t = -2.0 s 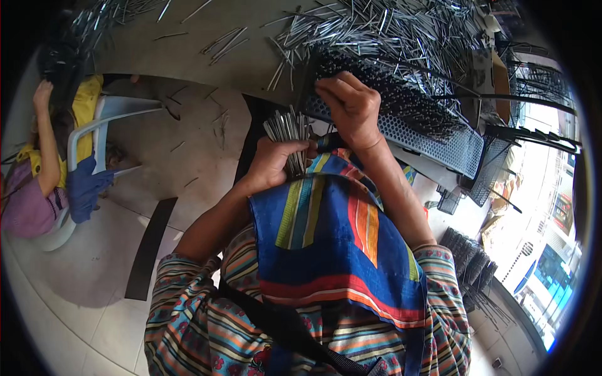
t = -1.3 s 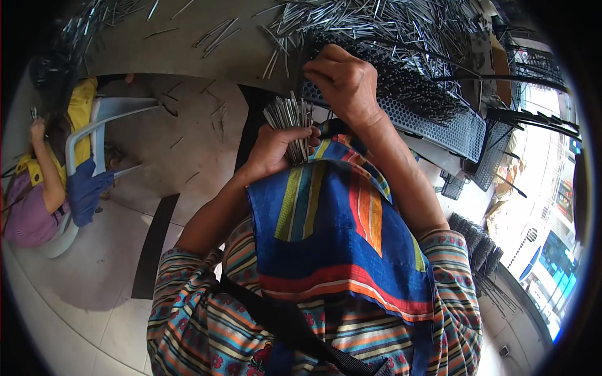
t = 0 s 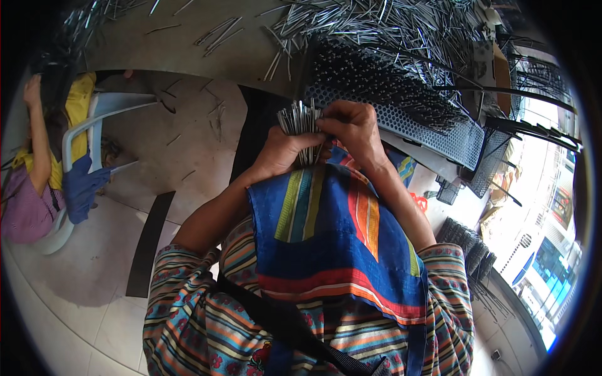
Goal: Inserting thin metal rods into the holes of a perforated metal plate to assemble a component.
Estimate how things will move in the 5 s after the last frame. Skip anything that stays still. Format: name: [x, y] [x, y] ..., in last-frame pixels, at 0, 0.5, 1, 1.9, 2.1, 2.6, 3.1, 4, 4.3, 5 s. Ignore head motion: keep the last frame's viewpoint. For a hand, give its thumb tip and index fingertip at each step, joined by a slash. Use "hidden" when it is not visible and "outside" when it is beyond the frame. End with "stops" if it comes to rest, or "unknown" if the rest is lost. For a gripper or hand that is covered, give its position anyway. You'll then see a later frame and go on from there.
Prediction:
bundle of thin metal rods: [302, 126] [306, 129] [303, 138] [305, 127] [304, 123] [310, 133] [307, 134] [314, 135] [310, 131] [322, 137]
thin metal rods: hidden hidden hidden hidden [335, 117] [337, 129] hidden hidden hidden hidden
left hand: [321, 138]/[324, 126] [328, 142]/[331, 132] [320, 150]/[322, 145] [324, 140]/[329, 131] [327, 133]/[330, 125] [325, 144]/[328, 140] [321, 149]/[324, 140] [326, 152]/[328, 148] [323, 143]/[325, 139] [333, 154]/[338, 142]
right hand: [323, 122]/[324, 118] [329, 121]/[329, 117] [360, 90]/[361, 88] [327, 121]/[332, 116] [333, 117]/[335, 119] [338, 110]/[338, 112] [365, 93]/[367, 88] [349, 95]/[352, 86] [345, 90]/[345, 85] [345, 124]/[342, 125]

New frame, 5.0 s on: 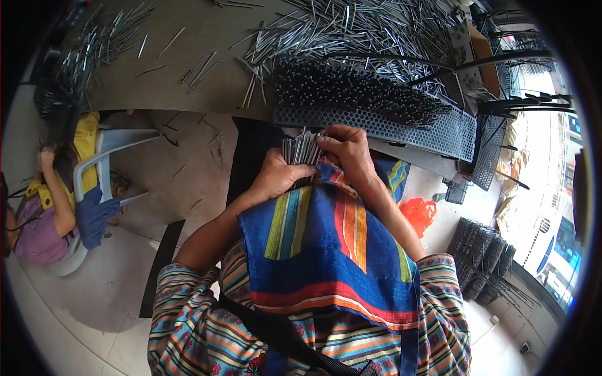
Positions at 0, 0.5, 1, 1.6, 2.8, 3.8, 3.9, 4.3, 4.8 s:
thin metal rod: hidden hidden hidden hidden hidden [320, 144] [321, 147] [350, 116] hidden
right hand: [321, 137]/[318, 138] [346, 103]/[347, 100] [338, 102]/[338, 96] [324, 136]/[325, 136] [355, 107]/[357, 103] [337, 118]/[339, 113] [327, 135]/[328, 133] [364, 110]/[364, 108] [355, 110]/[356, 104]

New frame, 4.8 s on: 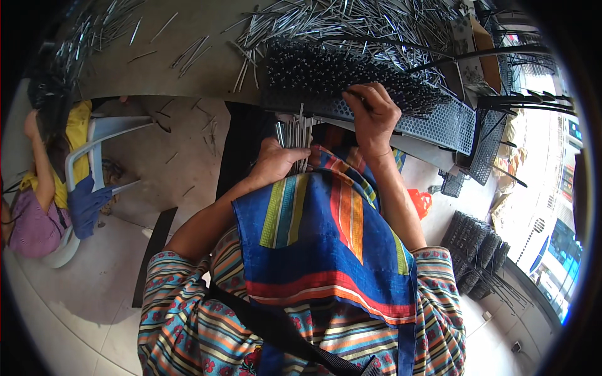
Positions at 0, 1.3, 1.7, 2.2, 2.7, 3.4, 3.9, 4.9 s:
bundle of thin metal rods: [295, 137] [289, 135] [264, 132] [260, 137] [266, 144] [265, 138] [264, 136] [272, 137]
thin metal rod: hidden [312, 132] [301, 124] hidden hidden hidden hidden hidden
thin metal rods: hidden hidden hidden hidden hidden [285, 122] [294, 149] [298, 142]
left hand: [307, 151]/[312, 143] [305, 148]/[311, 139] [284, 137]/[287, 131] [276, 141]/[279, 134] [278, 152]/[284, 151] [283, 146]/[287, 137] [282, 140]/[287, 133] [292, 146]/[296, 138]
right hand: [350, 95]/[352, 89] [331, 113]/[334, 108] [316, 106]/[316, 103] [295, 82]/[295, 76] [289, 79]/[290, 72] [283, 119]/[284, 117] [285, 119]/[283, 113] [297, 116]/[296, 116]

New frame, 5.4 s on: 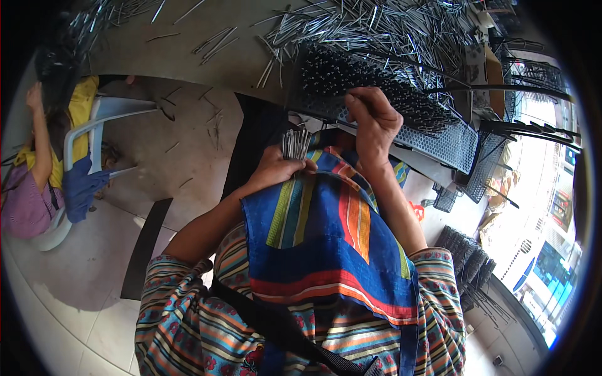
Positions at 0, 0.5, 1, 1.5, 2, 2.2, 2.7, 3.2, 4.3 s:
bundle of thin metal rods: [295, 148] [292, 138] [289, 134] [288, 134] [294, 140] [297, 141] [299, 142] [298, 134] [296, 138]
left hand: [304, 160]/[309, 157] [305, 151]/[310, 144] [306, 145]/[309, 137] [310, 143]/[314, 136] [306, 150]/[313, 141] [307, 152]/[314, 141] [310, 154]/[317, 145] [312, 145]/[317, 138] [312, 149]/[315, 137]
right hand: [348, 99]/[347, 95] [339, 98]/[340, 93] [324, 101]/[324, 94] [326, 121]/[324, 120] [353, 99]/[353, 93] [350, 99]/[352, 92] [345, 101]/[345, 95] [331, 94]/[332, 89] [331, 98]/[330, 91]

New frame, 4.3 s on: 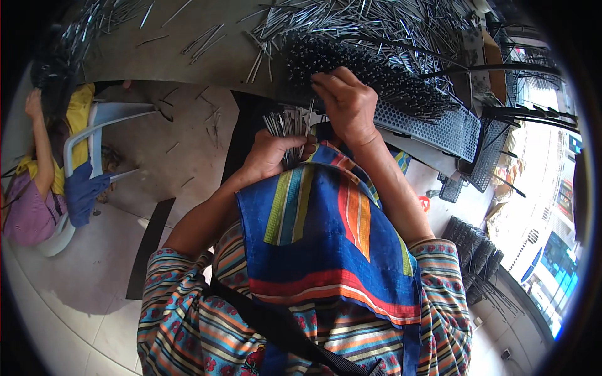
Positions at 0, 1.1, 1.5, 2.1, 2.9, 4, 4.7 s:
bundle of thin metal rods: [287, 129] [284, 129] [287, 128] [280, 128] [301, 122] [290, 113] [292, 125]
left hand: [304, 139]/[308, 127] [302, 139]/[305, 129] [305, 138]/[309, 129] [296, 135]/[301, 125] [309, 136]/[310, 116] [299, 125]/[307, 124] [305, 134]/[310, 126]
right hand: [320, 85]/[318, 77] [335, 87]/[334, 83] [329, 100]/[334, 92] [324, 88]/[330, 81] [327, 90]/[334, 80] [321, 82]/[325, 76] [323, 111]/[330, 96]

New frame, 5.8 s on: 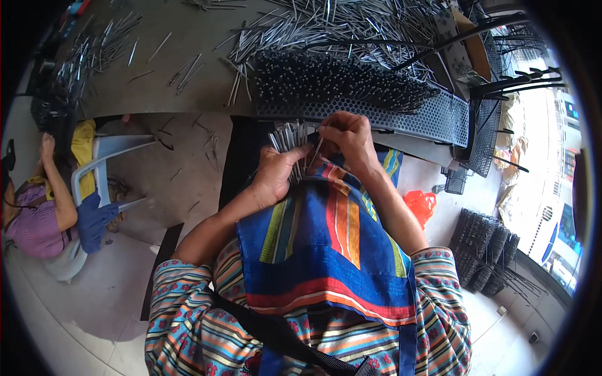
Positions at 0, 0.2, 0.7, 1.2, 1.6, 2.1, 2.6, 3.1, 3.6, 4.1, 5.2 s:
bundle of thin metal rods: [292, 142] [295, 142] [290, 141] [288, 142] [286, 143] [294, 147] [292, 151] [290, 146] [286, 145] [269, 153] [263, 154]
left hand: [311, 149]/[313, 141] [312, 150]/[315, 143] [304, 148]/[308, 143] [303, 150]/[305, 145] [300, 148]/[302, 141] [309, 153]/[314, 146] [306, 160]/[311, 155] [303, 152]/[307, 151] [302, 150]/[305, 148] [283, 155]/[287, 149] [279, 157]/[279, 148]
right hand: [319, 132]/[321, 135] [314, 134]/[314, 135] [328, 101]/[329, 95] [310, 100]/[309, 94] [304, 102]/[305, 98] [315, 131]/[316, 134] [334, 101]/[334, 95] [325, 103]/[326, 96] [323, 111]/[327, 104] [301, 106]/[300, 103] [269, 117]/[265, 109]

